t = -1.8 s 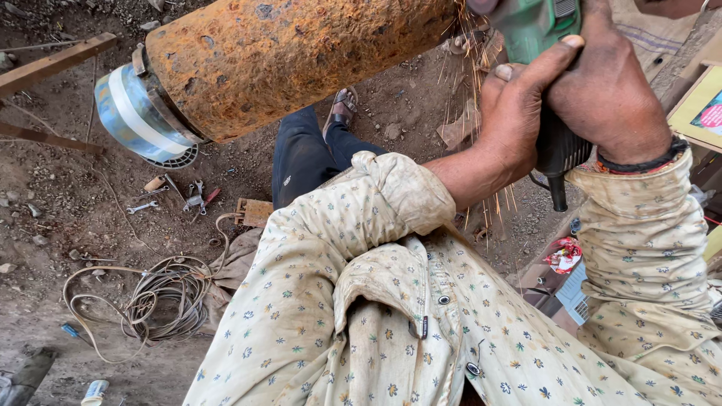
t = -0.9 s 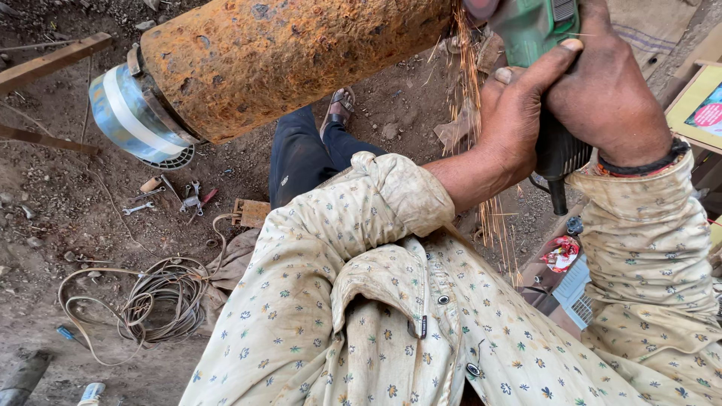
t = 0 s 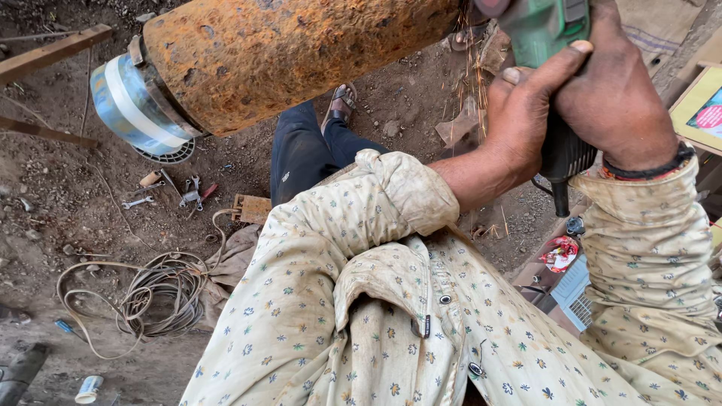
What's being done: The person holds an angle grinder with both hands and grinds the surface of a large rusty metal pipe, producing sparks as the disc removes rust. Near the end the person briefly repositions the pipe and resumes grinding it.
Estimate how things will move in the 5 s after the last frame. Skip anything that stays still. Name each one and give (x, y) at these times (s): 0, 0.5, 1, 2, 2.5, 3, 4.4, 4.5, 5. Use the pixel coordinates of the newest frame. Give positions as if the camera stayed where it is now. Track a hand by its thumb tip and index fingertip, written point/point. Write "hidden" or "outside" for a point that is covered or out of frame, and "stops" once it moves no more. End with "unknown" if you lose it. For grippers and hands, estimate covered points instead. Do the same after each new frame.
green angle grinder: (552, 59) (548, 66) (545, 67) (539, 72) (544, 74) (547, 74) (539, 89) stops
left hand: (573, 55)/(569, 76) (567, 64)/(561, 85) (565, 60)/(564, 79) (557, 63)/(555, 93) (560, 68)/(549, 98) (564, 68)/(565, 91) (556, 90)/(555, 106) (551, 76)/(536, 109) (553, 76)/(545, 113)
right hand: (517, 74)/outside (519, 77)/outside (517, 78)/(557, 19) (507, 84)/(543, 29) (514, 80)/(553, 21) (518, 85)/(559, 26) (511, 97)/(555, 33) (510, 108)/(547, 43) (508, 98)/(550, 36)

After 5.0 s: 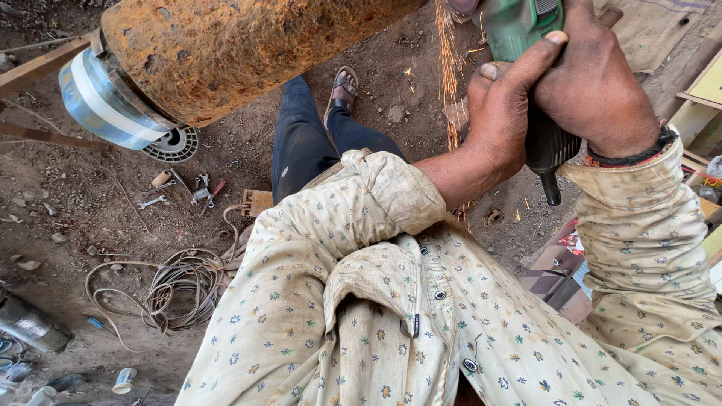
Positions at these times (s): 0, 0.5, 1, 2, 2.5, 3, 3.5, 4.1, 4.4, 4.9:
green angle grinder: (530, 53) (535, 60) (578, 110) (547, 159) (569, 118) (565, 132) (534, 122) (577, 133) (576, 130) (555, 110)
large rusty metal pipe: (285, 25) (285, 25) (285, 25) outside outside outside (271, 1) outside outside outside
left hand: (549, 38)/(543, 81) (556, 53)/(555, 83) (612, 160)/(559, 94) (341, 31)/outside (359, 45)/outside (333, 48)/outside (306, 45)/(233, 3) (324, 62)/(268, 27) (346, 84)/(315, 41) (511, 135)/(498, 104)
right hand: (500, 67)/outside (505, 73)/outside (564, 130)/(591, 72) (528, 183)/(543, 136) (553, 150)/(562, 94) (550, 153)/(551, 117) (522, 153)/(532, 93) (566, 160)/(569, 89) (564, 154)/(563, 104) (542, 135)/(544, 83)

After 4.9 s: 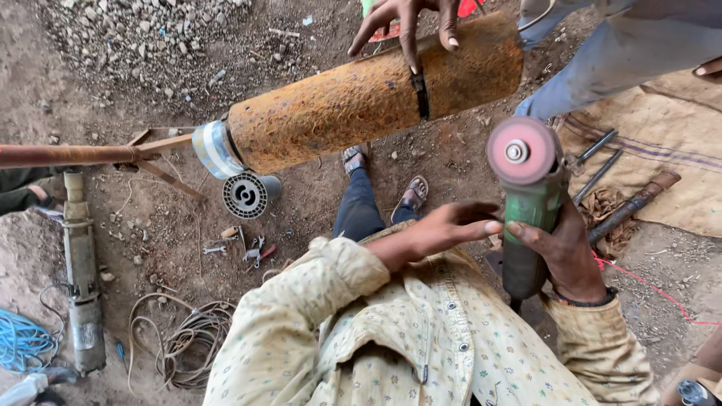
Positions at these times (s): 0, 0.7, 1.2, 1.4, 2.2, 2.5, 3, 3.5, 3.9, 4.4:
green angle grinder: (528, 210) (503, 189) (496, 181) (493, 166) (503, 154) (504, 154) (504, 153) (504, 149) stops
left hand: (494, 227)/(496, 207) (527, 198)/(526, 189) (515, 192)/(516, 184) (510, 174)/(519, 175) (516, 160)/(528, 160) (518, 160)/(531, 163) (516, 159)/(528, 158) (517, 159)/(531, 159) (518, 157)/(530, 156) (521, 155)/(536, 158)
right hand: (513, 226)/(523, 189) (490, 210)/(502, 174) (481, 199)/(498, 161) (483, 187)/(503, 150) (495, 181)/(519, 143) (495, 182)/(521, 142) (496, 182)/(524, 142) (500, 180)/(520, 141) (499, 177)/(522, 143) (499, 174)/(518, 138)

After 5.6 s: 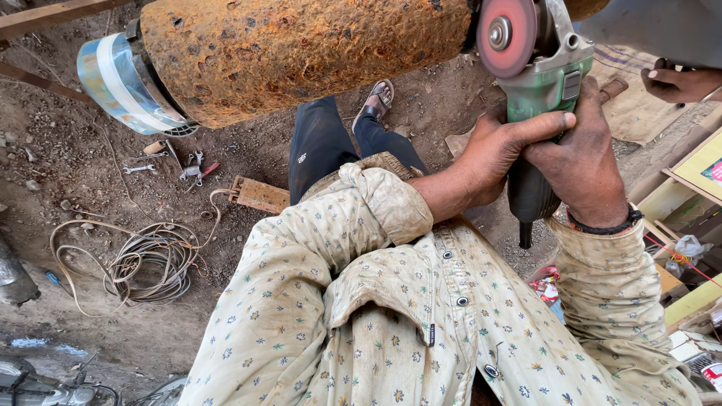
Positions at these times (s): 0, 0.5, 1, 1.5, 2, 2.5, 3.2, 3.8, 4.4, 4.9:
right hand: (522, 135)/(555, 88) (521, 138)/(558, 87) (520, 134)/(556, 87) (521, 134)/(556, 87) (517, 135)/(559, 86) (520, 139)/(557, 92) (519, 137)/(554, 84) (521, 140)/(560, 74) (521, 137)/(564, 69) (516, 141)/(553, 78)

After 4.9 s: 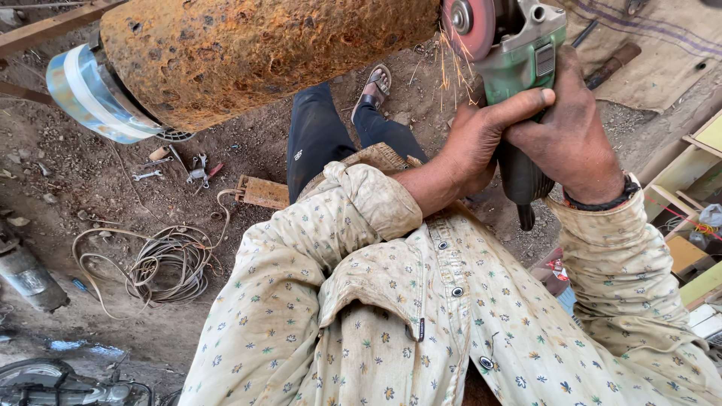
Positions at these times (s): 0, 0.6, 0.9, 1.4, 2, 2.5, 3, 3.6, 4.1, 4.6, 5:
left hand: (541, 95)/(544, 89) (545, 96)/(551, 97) (543, 96)/(548, 87) (540, 97)/(548, 94) (542, 96)/(540, 80) (543, 95)/(546, 85) (541, 94)/(545, 84) (547, 91)/(553, 78) (545, 90)/(547, 75) stops

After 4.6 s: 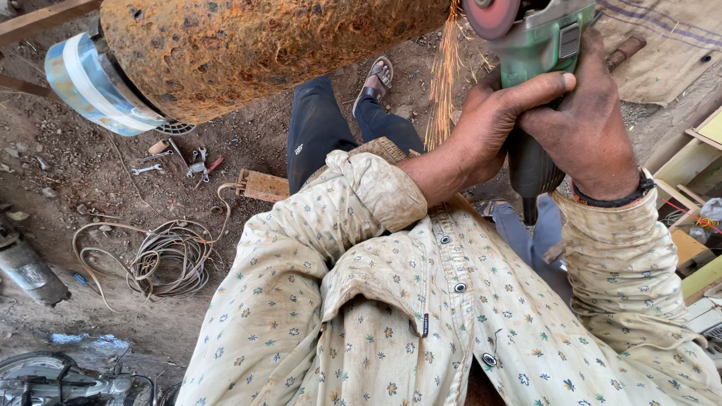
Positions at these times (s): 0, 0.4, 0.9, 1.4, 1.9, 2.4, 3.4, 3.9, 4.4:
left hand: (557, 82)/(560, 70) (555, 84)/(554, 71) (552, 84)/(555, 80) (550, 81)/(546, 67) (558, 78)/(561, 69) (555, 82)/(552, 71) (560, 84)/(563, 74) (560, 86)/(563, 75) (557, 85)/(558, 71)

